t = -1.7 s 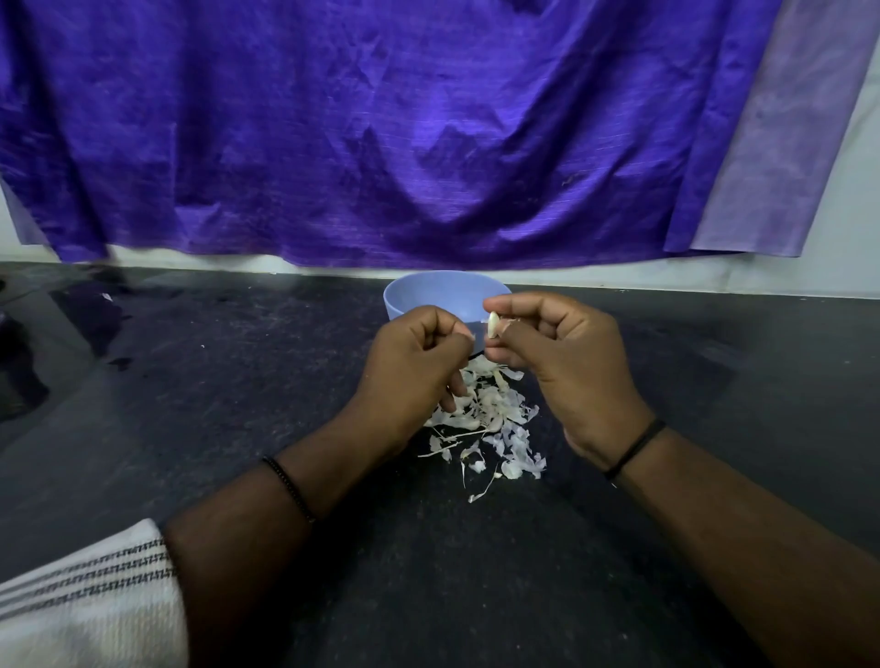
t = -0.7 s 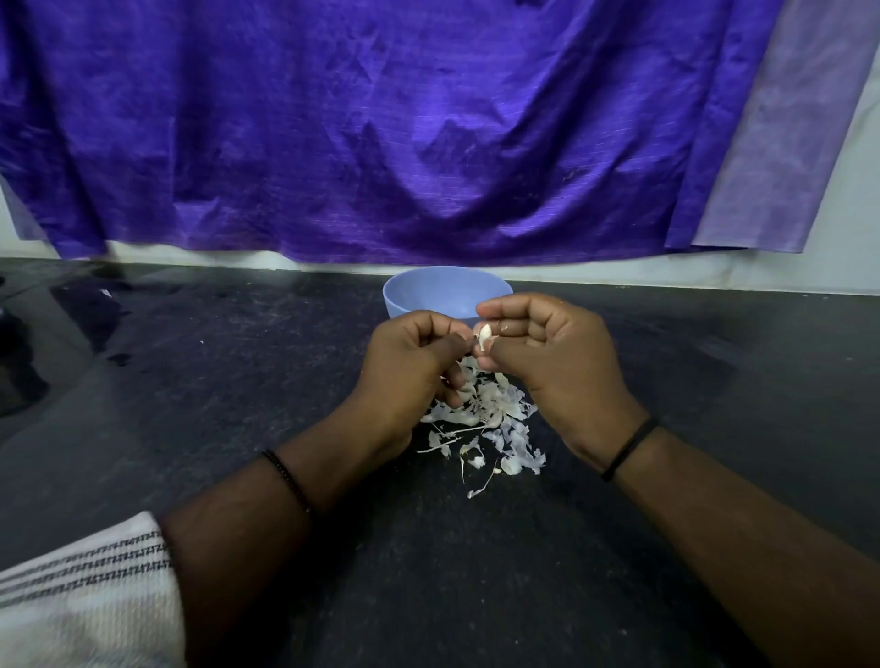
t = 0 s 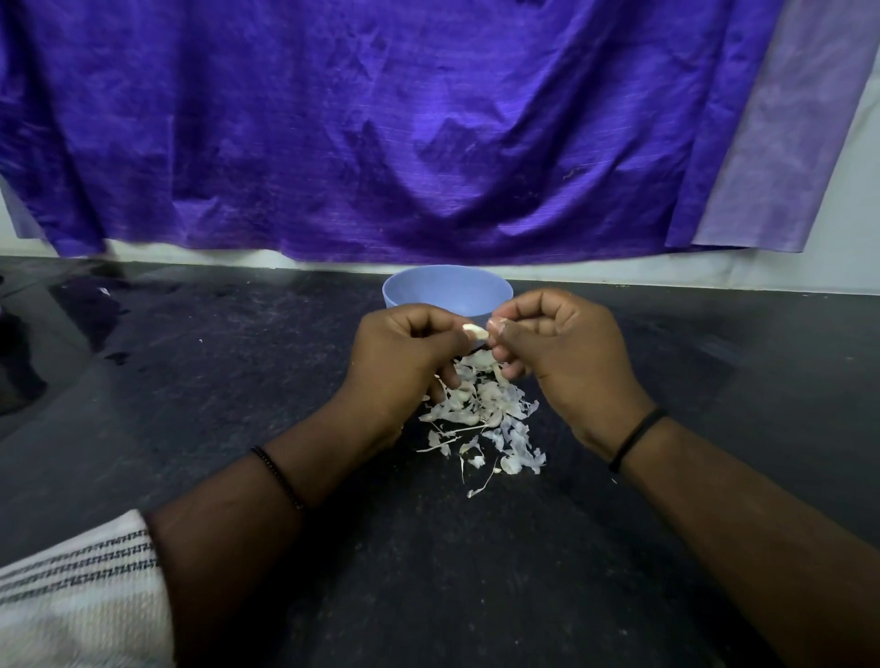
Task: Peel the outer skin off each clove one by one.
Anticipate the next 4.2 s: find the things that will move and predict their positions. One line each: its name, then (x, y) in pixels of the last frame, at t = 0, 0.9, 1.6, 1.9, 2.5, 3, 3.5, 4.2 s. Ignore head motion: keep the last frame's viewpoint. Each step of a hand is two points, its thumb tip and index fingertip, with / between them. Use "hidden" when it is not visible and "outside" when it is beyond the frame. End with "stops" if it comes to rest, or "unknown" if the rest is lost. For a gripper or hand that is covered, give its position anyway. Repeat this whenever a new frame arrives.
small garlic clove: (476, 332) (476, 354) (480, 365) (482, 360) (485, 349) (476, 334) (469, 334) (481, 336)
left hand: (470, 335)/(470, 337) (474, 349)/(467, 374) (475, 363)/(466, 385) (473, 364)/(463, 387) (474, 344)/(474, 350) (463, 333)/(476, 343) (456, 331)/(471, 345) (466, 342)/(475, 347)
right hand: (492, 327)/(496, 322) (478, 352)/(489, 370) (478, 367)/(497, 398) (473, 366)/(494, 398) (495, 350)/(486, 369) (501, 351)/(488, 368) (482, 363)/(502, 384) (486, 344)/(489, 339)

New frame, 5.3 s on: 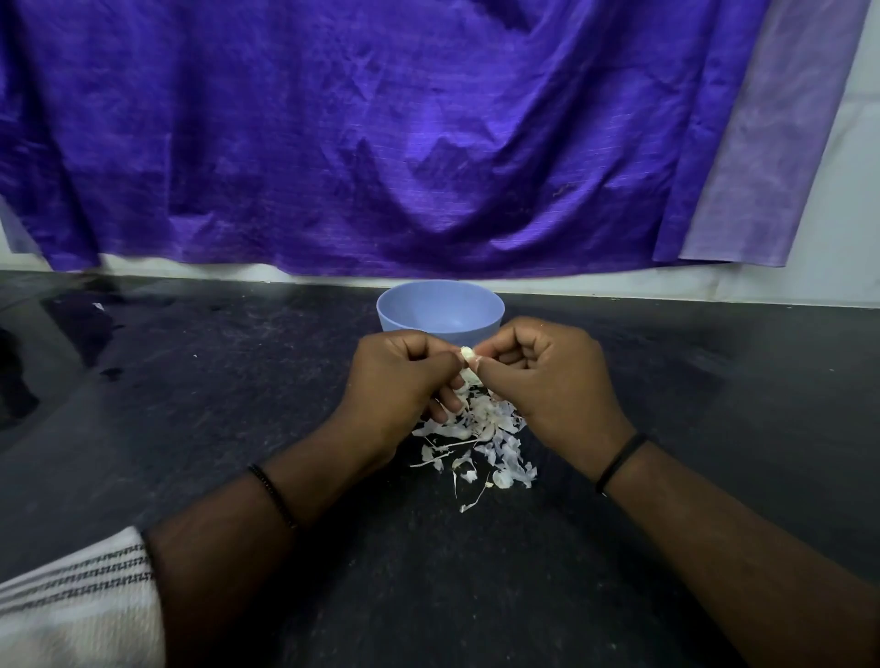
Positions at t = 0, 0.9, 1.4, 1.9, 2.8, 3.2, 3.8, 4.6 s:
right hand: (473, 362)/(476, 358) (478, 363)/(476, 357) (477, 368)/(476, 362) (476, 369)/(477, 364) (474, 368)/(472, 363) (465, 360)/(463, 354) (484, 346)/(477, 345) (478, 361)/(475, 342)

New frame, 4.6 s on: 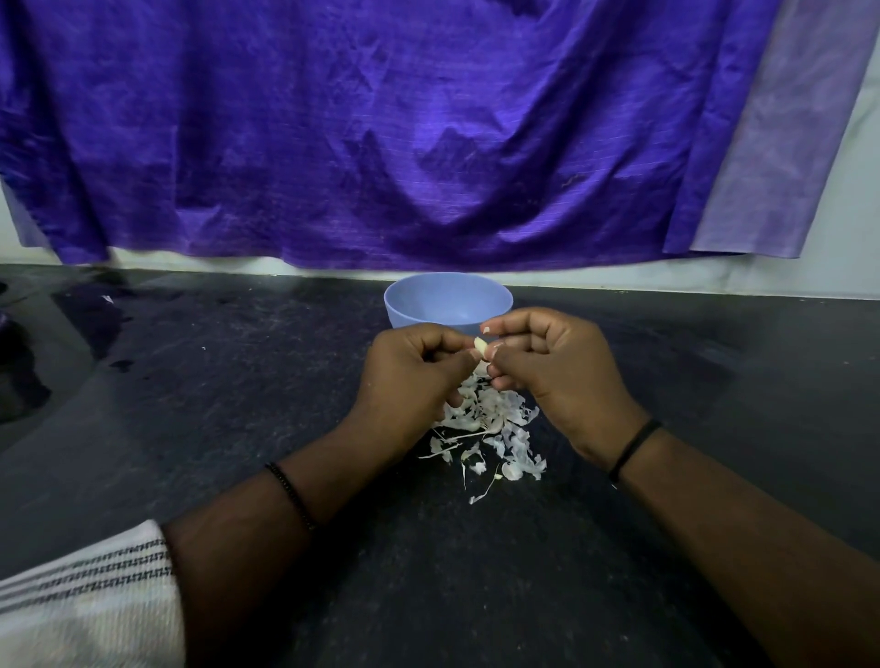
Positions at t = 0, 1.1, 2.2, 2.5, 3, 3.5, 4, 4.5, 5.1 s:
left hand: (472, 351)/(477, 349) (461, 351)/(471, 360) (468, 350)/(470, 356) (464, 350)/(465, 359) (467, 351)/(464, 360) (465, 353)/(466, 361) (464, 351)/(467, 362) (458, 350)/(463, 362) (468, 336)/(478, 346)
right hand: (487, 353)/(484, 334) (483, 351)/(476, 344) (484, 357)/(478, 348) (479, 356)/(475, 348) (480, 357)/(474, 348) (479, 351)/(478, 343) (483, 349)/(476, 329) (485, 343)/(474, 336) (494, 338)/(488, 329)

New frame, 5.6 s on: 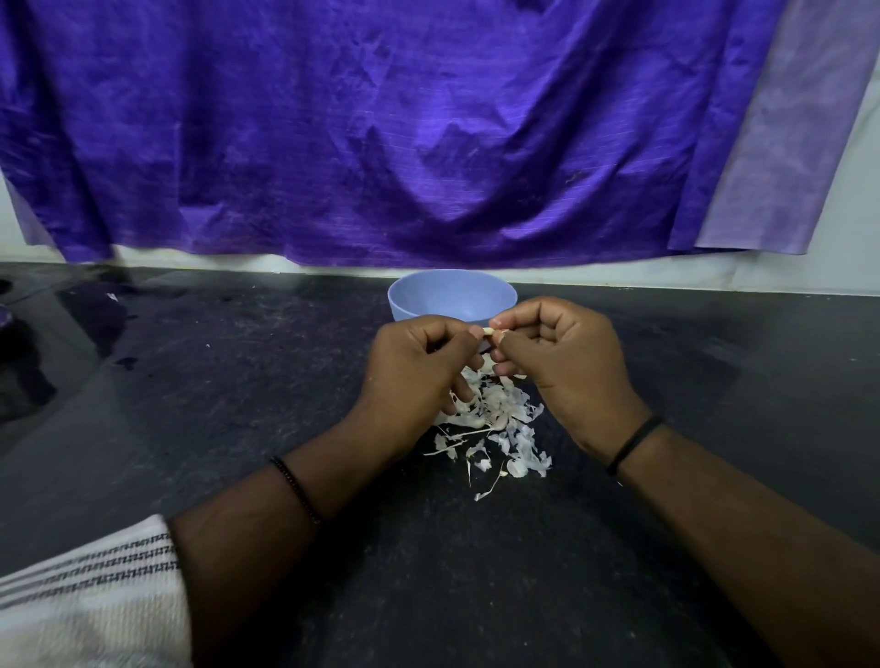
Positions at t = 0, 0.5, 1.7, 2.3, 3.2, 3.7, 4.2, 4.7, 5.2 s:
small garlic clove: (488, 331) (482, 334) (479, 341) (484, 347) (483, 336) (485, 334) (476, 345) (480, 338) (485, 335)
left hand: (471, 331)/(484, 347) (467, 339)/(479, 340) (464, 337)/(472, 348) (471, 345)/(472, 363) (460, 338)/(466, 355) (470, 338)/(476, 350) (461, 349)/(471, 359) stops
right hand: (498, 338)/(494, 328) (493, 341)/(489, 336) (490, 343)/(486, 342) (483, 344)/(479, 343) (493, 340)/(492, 325) (497, 337)/(489, 325) (488, 344)/(481, 337) (491, 341)/(484, 331) (496, 338)/(492, 329)

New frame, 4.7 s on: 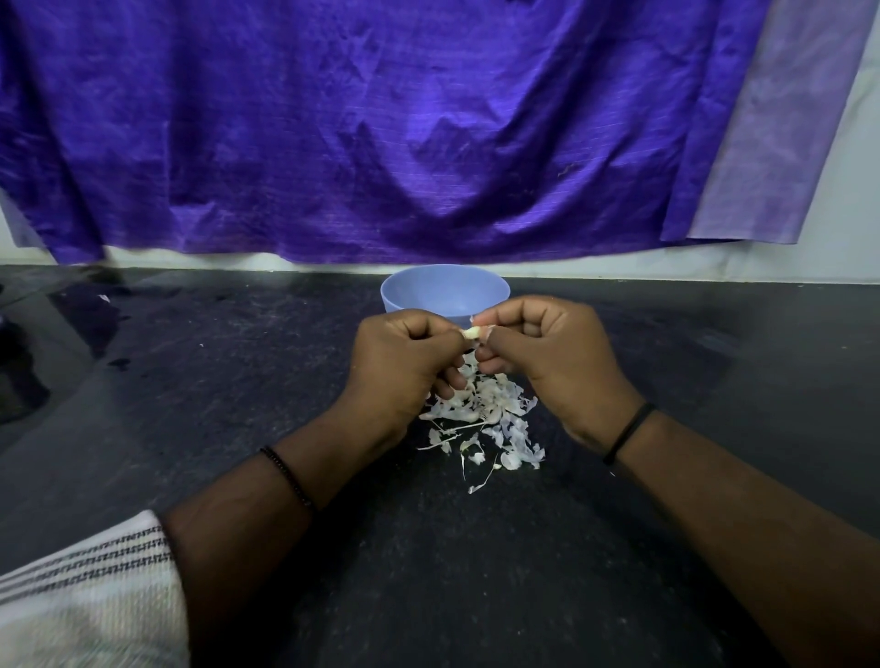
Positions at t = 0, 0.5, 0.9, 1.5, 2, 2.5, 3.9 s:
small garlic clove: (472, 332) (477, 329) (487, 327) (498, 330) (486, 302) hidden hidden
left hand: (459, 342)/(461, 350) (454, 341)/(460, 349) (457, 351)/(447, 379) (461, 376)/(462, 367) (461, 358)/(453, 378) (449, 342)/(440, 371) (484, 355)/(481, 337)
right hand: (483, 335)/(476, 325) (487, 332)/(483, 324) (494, 321)/(489, 321) (498, 325)/(496, 325) (496, 296)/(490, 295) (484, 239)/(480, 266) (492, 355)/(485, 355)

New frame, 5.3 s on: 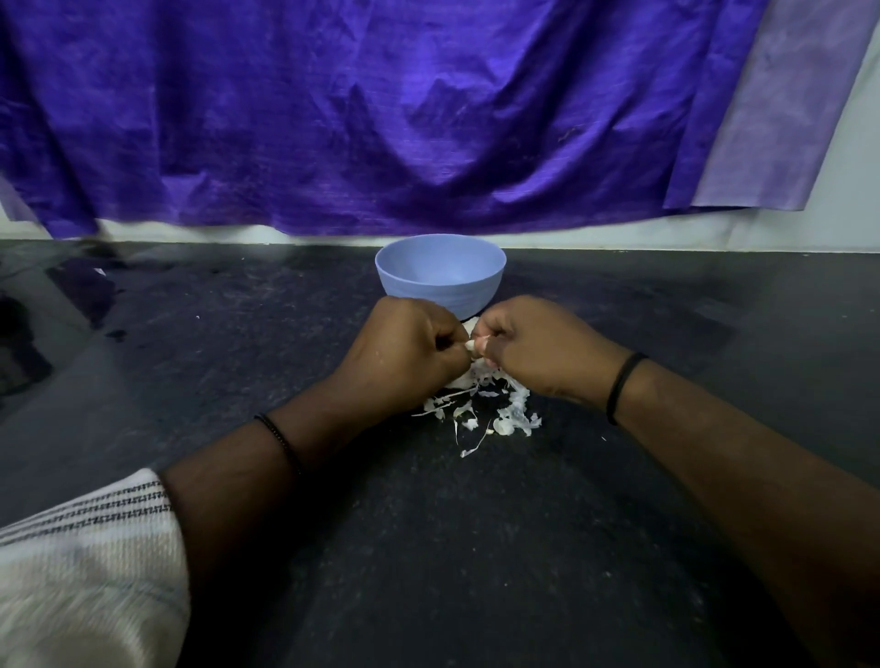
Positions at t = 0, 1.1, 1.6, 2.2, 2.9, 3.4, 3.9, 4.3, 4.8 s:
small garlic clove: (472, 344) (466, 324) (472, 324) (469, 302) (470, 316) (470, 307) stops
left hand: (458, 347)/(466, 352) (460, 326)/(449, 351) (461, 322)/(453, 342) (448, 302)/(456, 324) (449, 303)/(436, 342) (462, 315)/(472, 304) (463, 310)/(471, 301) (461, 306)/(469, 300) (458, 305)/(468, 307)
right hand: (471, 338)/(476, 356) (470, 313)/(477, 339) (478, 321)/(485, 343) (475, 303)/(473, 322) (477, 320)/(464, 323) (479, 311)/(482, 308) (479, 306)/(467, 313) stops

